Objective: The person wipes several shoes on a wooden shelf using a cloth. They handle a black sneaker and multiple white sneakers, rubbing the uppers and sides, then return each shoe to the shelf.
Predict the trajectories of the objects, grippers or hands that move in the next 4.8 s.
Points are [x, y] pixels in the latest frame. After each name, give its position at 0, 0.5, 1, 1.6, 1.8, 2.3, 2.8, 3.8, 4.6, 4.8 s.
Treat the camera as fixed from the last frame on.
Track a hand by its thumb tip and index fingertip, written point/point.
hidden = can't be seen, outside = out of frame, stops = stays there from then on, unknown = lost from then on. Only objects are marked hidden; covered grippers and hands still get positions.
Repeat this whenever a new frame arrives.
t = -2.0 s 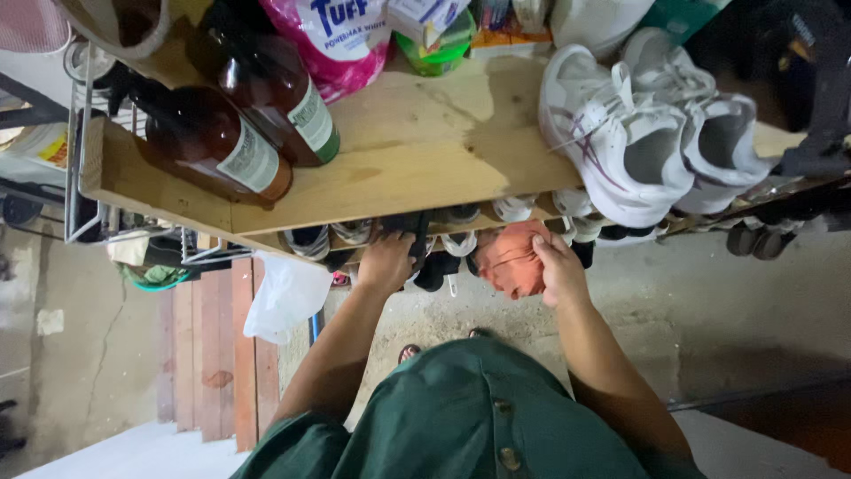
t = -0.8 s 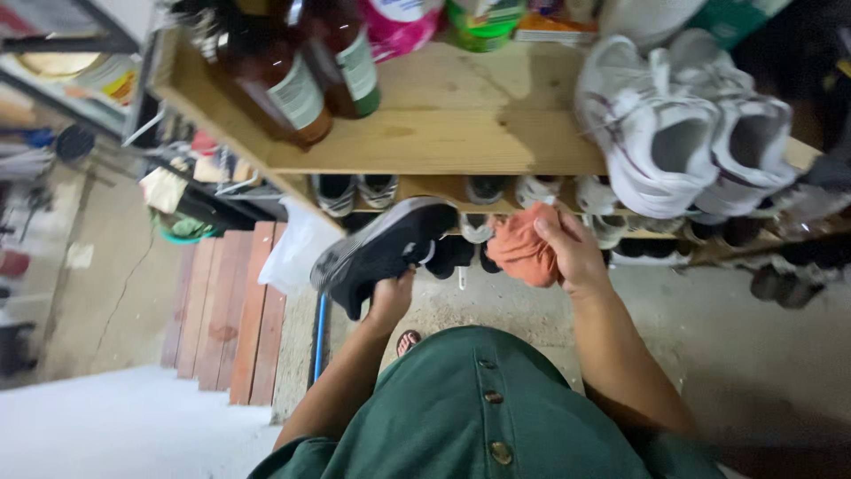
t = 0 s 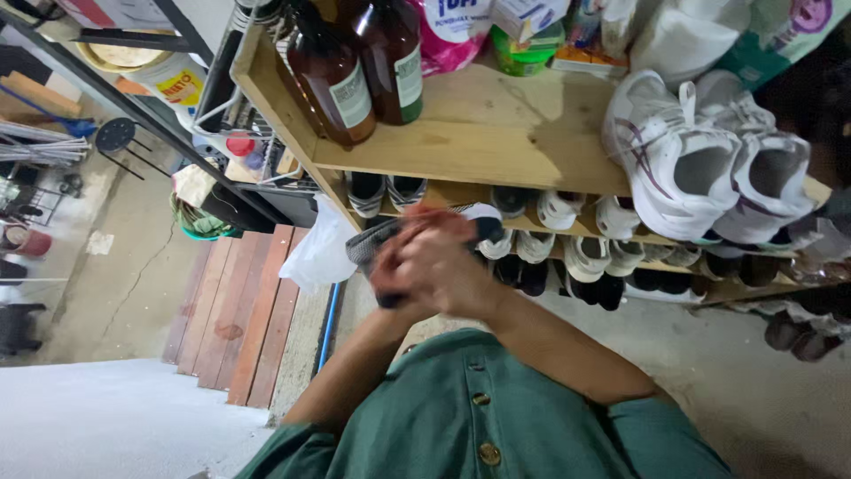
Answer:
orange cloth: [406, 246] [454, 207] [457, 205] [519, 138] [472, 203] [506, 129] [524, 161] [588, 130] [480, 262] [540, 249]
black sneaker with white sole: [392, 250] [402, 246] [395, 255] [434, 216] [449, 173] [469, 200] [465, 202] [464, 131] [460, 143] [393, 125]
left hand: [453, 277]/[455, 236] [464, 271]/[469, 242] [466, 276]/[463, 238] [427, 229]/[447, 213] [401, 199]/[430, 181] [437, 220]/[478, 190] [472, 273]/[486, 253] [389, 145]/[440, 121] [391, 150]/[429, 129] [337, 157]/[372, 130]
right hand: [408, 293]/[399, 279] [469, 252]/[461, 245] [452, 253]/[458, 222] [492, 180]/[493, 165] [466, 236]/[453, 207] [513, 135]/[532, 93] [535, 176]/[530, 149] [640, 155]/[663, 93] [513, 207]/[478, 193] [563, 206]/[523, 194]

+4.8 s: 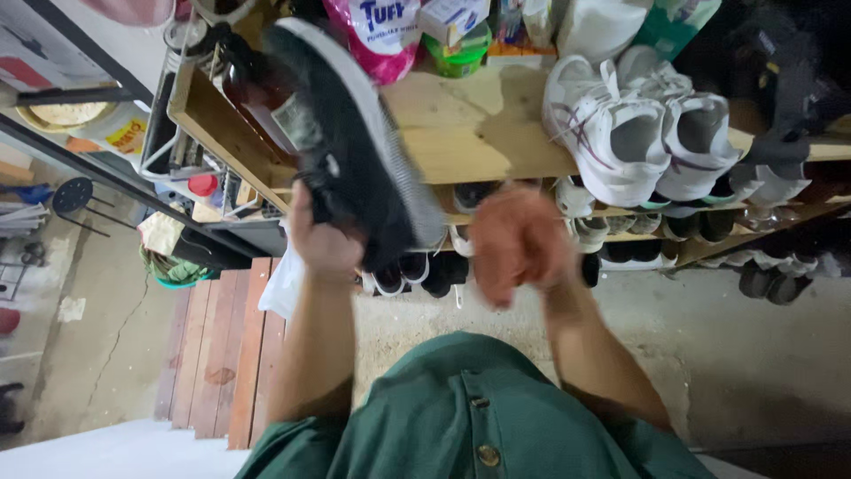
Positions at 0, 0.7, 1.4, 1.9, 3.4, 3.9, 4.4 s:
orange cloth: [512, 242] [549, 256] [573, 272] [559, 262] [548, 227] [453, 222] [506, 190]
black sneaker with white sole: [352, 146] [420, 217] [425, 207] [425, 207] [425, 207] [425, 207] hidden
black sneaker with white sole: [471, 196] [471, 196] [471, 196] [485, 212] [437, 258] [403, 267] [379, 245]
left hand: [304, 184]/[333, 154] [430, 230]/[431, 234] [424, 145]/[418, 140] [475, 211]/[478, 196] [465, 282]/[465, 258] [455, 287]/[448, 243] [429, 271]/[423, 232]
right hand: [526, 198]/[487, 192] [584, 235]/[556, 223] [600, 263]/[580, 252] [583, 255]/[566, 241] [569, 225]/[563, 212] [460, 238]/[462, 232] [504, 184]/[509, 174]

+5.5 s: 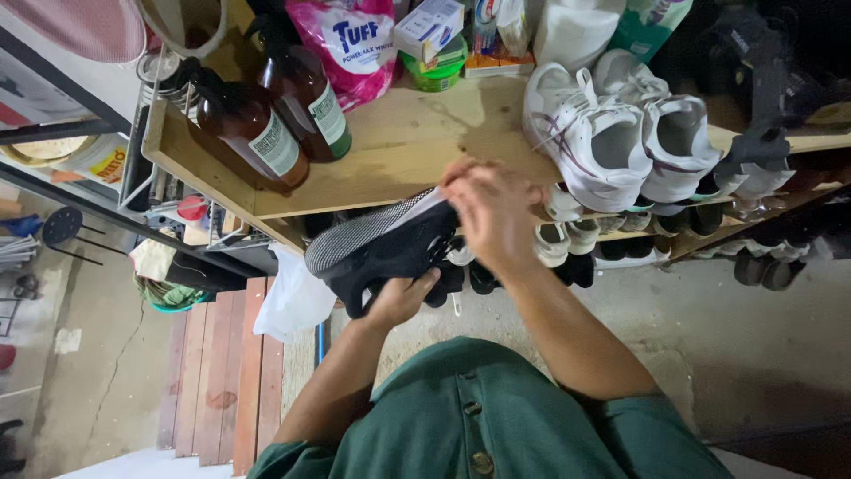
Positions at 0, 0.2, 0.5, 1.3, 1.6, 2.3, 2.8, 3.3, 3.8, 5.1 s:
orange cloth: [461, 176] [417, 215] [495, 181] [419, 253] [450, 139] [467, 270] [497, 244] [495, 167] [525, 233] [576, 263]
black sneaker with white sole: [388, 247] [376, 256] [388, 224] [374, 177] [434, 222] [372, 136] [406, 160] [451, 216] [438, 267] hidden
left hand: [437, 277]/[439, 252] [436, 273]/[432, 233] [402, 262]/[400, 228] [351, 201]/[373, 180] [421, 237]/[433, 228] [324, 155]/[350, 131] [386, 208]/[389, 194] [448, 264]/[454, 243] [419, 295]/[421, 280] [477, 189]/[466, 175]
right hand: [451, 197]/[454, 193] [410, 248]/[402, 242] [505, 168]/[493, 164] [427, 282]/[407, 269] [468, 142]/[464, 123] [465, 242]/[446, 240] [507, 217]/[482, 208] [499, 166]/[505, 158] [514, 204]/[518, 194] [598, 251]/[586, 255]

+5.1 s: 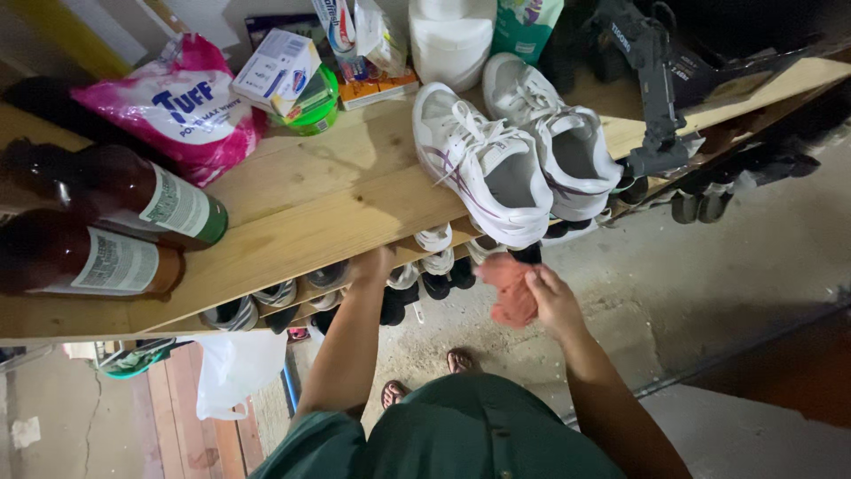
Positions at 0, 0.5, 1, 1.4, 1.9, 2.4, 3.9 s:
orange cloth: [511, 287] [488, 293] [505, 297] [520, 302] [545, 306] [466, 267] [413, 299]
white sneaker with purple stripes: [481, 164] [481, 164] [481, 164] [481, 164] [454, 195] [423, 189] [344, 309]
left hand: [395, 222]/[381, 207] [449, 292]/[440, 264] [480, 295]/[474, 297] [495, 268]/[484, 254] [457, 277]/[458, 243] [400, 245]/[392, 208] [398, 383]/[387, 338]
right hand: [529, 273]/[519, 275] [505, 287]/[499, 278] [542, 276]/[531, 266] [520, 293]/[498, 276] [570, 296]/[558, 278] [490, 255]/[481, 239] [429, 301]/[411, 272]

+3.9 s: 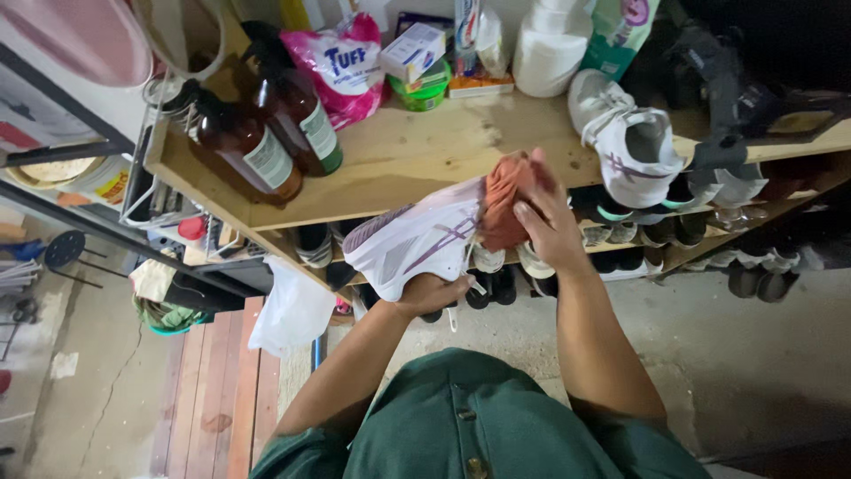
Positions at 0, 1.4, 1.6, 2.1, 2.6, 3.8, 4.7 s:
orange cloth: [507, 200] [479, 173] [394, 222] [486, 161] [516, 175] [405, 212] [409, 205]
white sneaker with purple stripes: [425, 237] [399, 223] [396, 215] [395, 219] [407, 209] [392, 237] [388, 235]
left hand: [470, 283]/[467, 249] [434, 254]/[433, 228] [439, 246]/[440, 220] [426, 262]/[425, 238] [390, 242]/[407, 228] [437, 271]/[439, 251] [439, 259]/[441, 232]
right hand: [518, 205]/[512, 174] [492, 178]/[475, 157] [410, 256]/[387, 251] [496, 168]/[486, 140] [518, 167]/[546, 142] [420, 228]/[402, 207] [406, 218]/[389, 219]

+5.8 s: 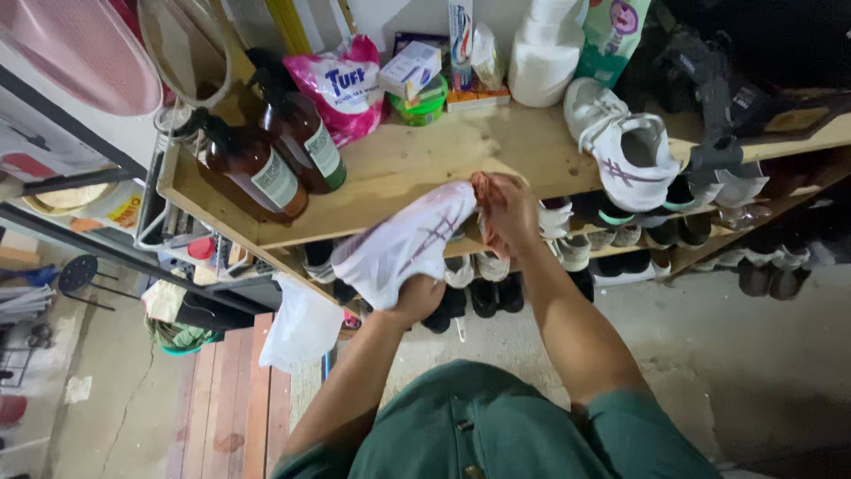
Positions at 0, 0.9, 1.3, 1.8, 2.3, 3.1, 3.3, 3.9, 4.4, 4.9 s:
orange cloth: [488, 209] [481, 197] [495, 182] [439, 274] [464, 257] [454, 279] [474, 275] [509, 164] [560, 201] [518, 210]
white sneaker with purple stripes: [406, 239] [391, 233] [406, 236] [403, 202] [402, 196] [421, 206] [417, 201] [446, 236] [451, 247] [438, 246]
left hand: [444, 279]/[440, 243] [396, 254]/[389, 240] [378, 234]/[389, 226] [370, 208]/[386, 194] [364, 198]/[376, 181] [399, 233]/[403, 227] [401, 236]/[405, 228] [456, 279]/[455, 262] [448, 289]/[448, 268] [455, 285]/[456, 263]
right hand: [489, 195]/[484, 176] [493, 181]/[502, 166] [507, 164]/[504, 143] [450, 286]/[432, 265] [485, 265]/[469, 247] [458, 263]/[449, 241] [476, 261]/[460, 248] [520, 172]/[529, 143] [583, 176]/[576, 163] [527, 174]/[537, 157]

